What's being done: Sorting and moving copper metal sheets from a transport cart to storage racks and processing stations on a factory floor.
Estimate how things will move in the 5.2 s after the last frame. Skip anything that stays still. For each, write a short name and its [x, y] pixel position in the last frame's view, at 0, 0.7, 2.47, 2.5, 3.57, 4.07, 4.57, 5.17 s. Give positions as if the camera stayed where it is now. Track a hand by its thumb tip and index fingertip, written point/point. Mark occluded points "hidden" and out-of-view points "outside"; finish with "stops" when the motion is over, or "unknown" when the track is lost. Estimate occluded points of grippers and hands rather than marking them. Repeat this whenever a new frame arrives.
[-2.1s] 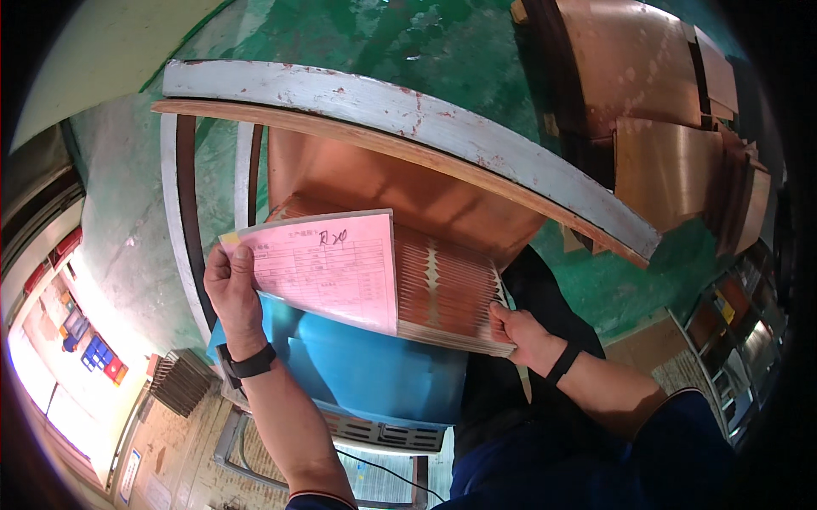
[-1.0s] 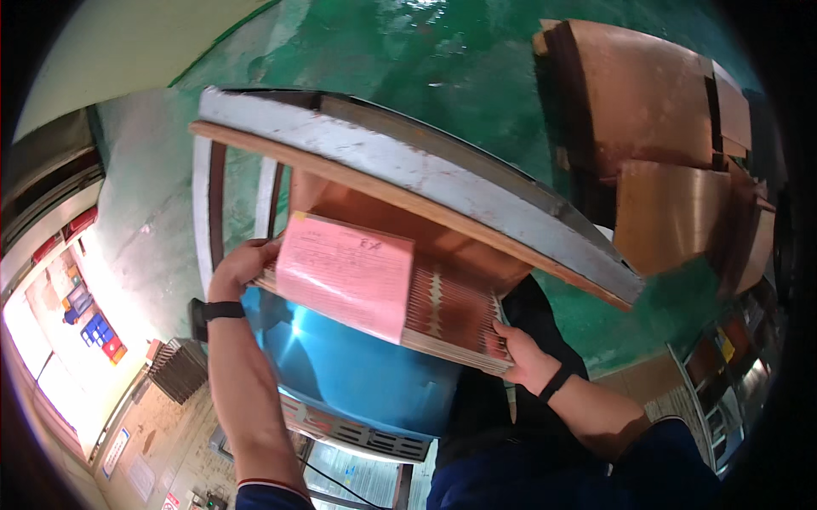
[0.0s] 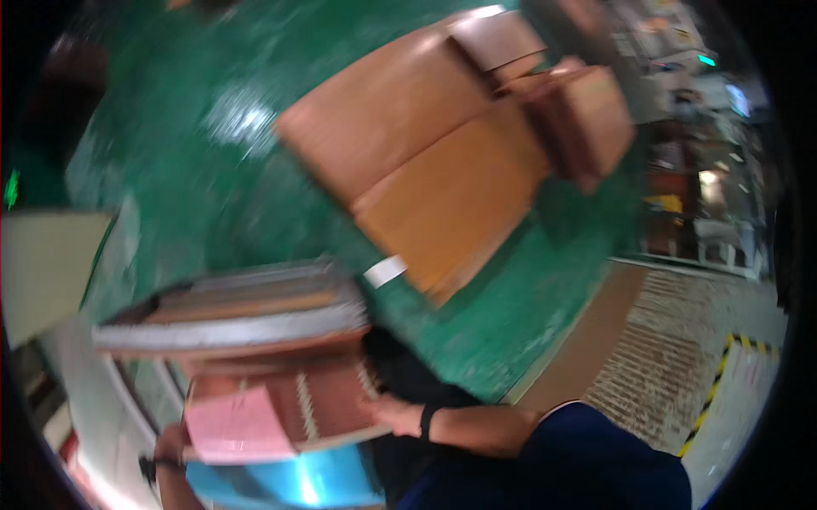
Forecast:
stack of copper panels with pink paper slip: [281, 411] [550, 387] [669, 162] [666, 160] [664, 120] [660, 115] [653, 102] [646, 107]
left hand: [197, 437]/[191, 436] [497, 379]/[474, 391] [662, 139]/[657, 140] [658, 135]/[654, 139] [661, 92]/[657, 92] [653, 80]/[649, 80] [647, 82]/[644, 79] [638, 85]/[637, 85]
right hand: [357, 398]/[363, 411] [567, 385]/[564, 398] [680, 186]/[680, 190] [678, 183]/[678, 187] [665, 128]/[662, 130] [663, 122]/[662, 122] [663, 122]/[661, 124] [657, 126]/[655, 127]

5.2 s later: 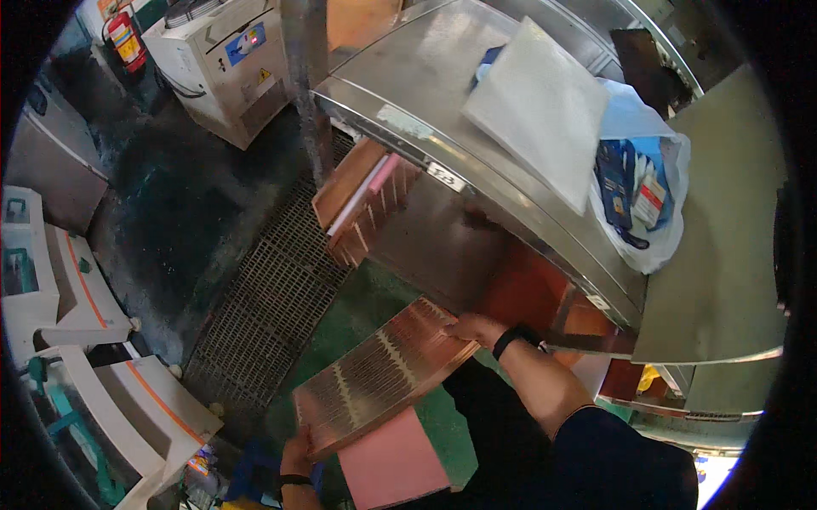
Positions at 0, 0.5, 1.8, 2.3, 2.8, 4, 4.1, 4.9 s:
stack of copper panels with pink paper slip: [377, 379] [358, 318] [372, 254] [367, 218] [369, 213] hidden hidden hidden
left hand: [307, 430]/[311, 433] [320, 379]/[315, 373] [352, 278]/[359, 275] [322, 279]/[342, 282] [318, 343]/[335, 341] [566, 491]/[569, 478] [576, 484]/[576, 472] [638, 444]/[635, 442]
right hand: [445, 331]/[450, 334] [419, 256]/[430, 257] [429, 162]/[429, 163] [429, 155]/[428, 153] [412, 221]/[411, 222] unknown

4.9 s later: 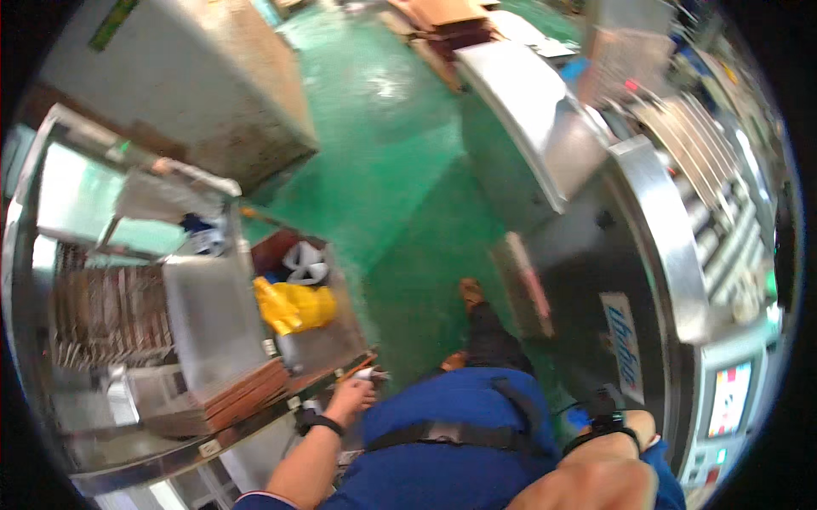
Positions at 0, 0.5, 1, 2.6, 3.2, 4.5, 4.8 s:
left hand: [366, 384]/[369, 389] [372, 353]/[374, 360] [306, 237]/[308, 242] [303, 48]/[304, 52] [305, 23]/[306, 25] outside outside

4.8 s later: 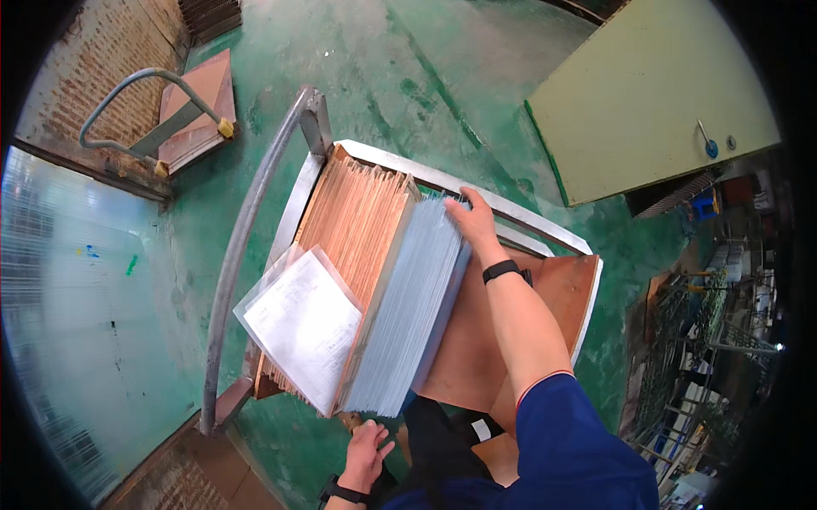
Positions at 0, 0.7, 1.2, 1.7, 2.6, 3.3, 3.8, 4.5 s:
stack of blue-backed silver patterned panels: [421, 306] [426, 311] [459, 329] [487, 330] [471, 353] [467, 368] [449, 381] [375, 493]
left hand: [373, 424]/[378, 425] [381, 413]/[387, 416] [390, 417]/[411, 418] [438, 395]/[458, 395] [422, 420]/[438, 421] [415, 430]/[429, 434] [388, 437]/[406, 443] outside
right hand: [453, 201]/[467, 189] [455, 206]/[460, 203] [499, 218]/[501, 216] [523, 219]/[531, 221] [509, 266]/[527, 265] [481, 307]/[500, 299] [492, 333]/[511, 327] [363, 486]/[384, 478]

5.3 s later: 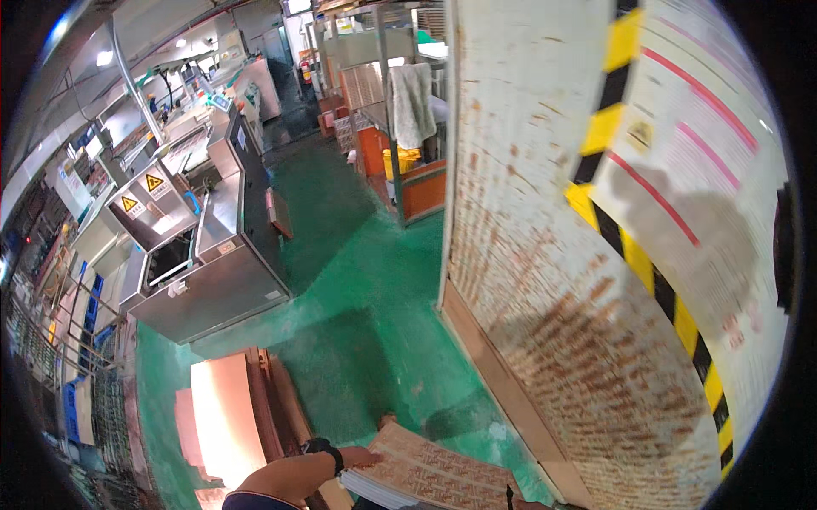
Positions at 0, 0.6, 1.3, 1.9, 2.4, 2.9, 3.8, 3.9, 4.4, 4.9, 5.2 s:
stack of blue-backed silver patterned panels: [431, 474] [362, 342] [313, 203] [297, 147] [297, 137] [307, 126] [318, 135] [322, 135] [315, 113] [323, 113] [322, 114]
left hand: [385, 453]/[375, 465] [319, 357]/[318, 367] [282, 247]/[283, 266] [271, 189]/[271, 194] [272, 168]/[273, 173] [285, 151]/[282, 157] [295, 166]/[292, 163] [304, 164]/[301, 171] [310, 137]/[313, 141] [322, 131]/[329, 130] [311, 136]/[318, 140]
right hand: [516, 488]/[513, 502] [451, 371]/[453, 389] [373, 209]/[382, 222] [329, 148]/[337, 155] [327, 139]/[333, 144] [332, 129]/[337, 136] [353, 138]/[358, 141] [358, 133]/[364, 135] [346, 113]/[348, 118] [355, 119]/[361, 124] [351, 132]/[359, 135]

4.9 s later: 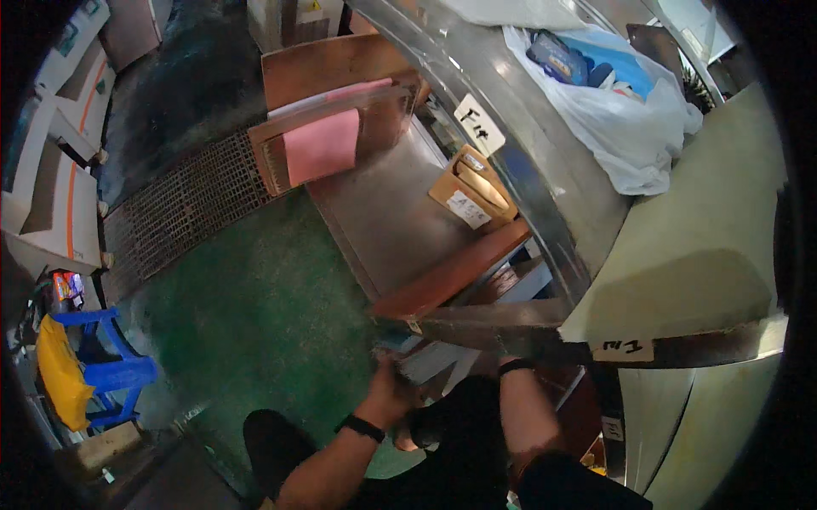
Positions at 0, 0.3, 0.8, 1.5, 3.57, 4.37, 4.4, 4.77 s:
left hand: [389, 350]/[419, 347] [360, 395]/[386, 398] [373, 475]/[394, 479] outside outside outside outside outside
right hand: [511, 303]/[508, 301] [467, 314]/[477, 310] [436, 448]/[427, 436] outside unknown

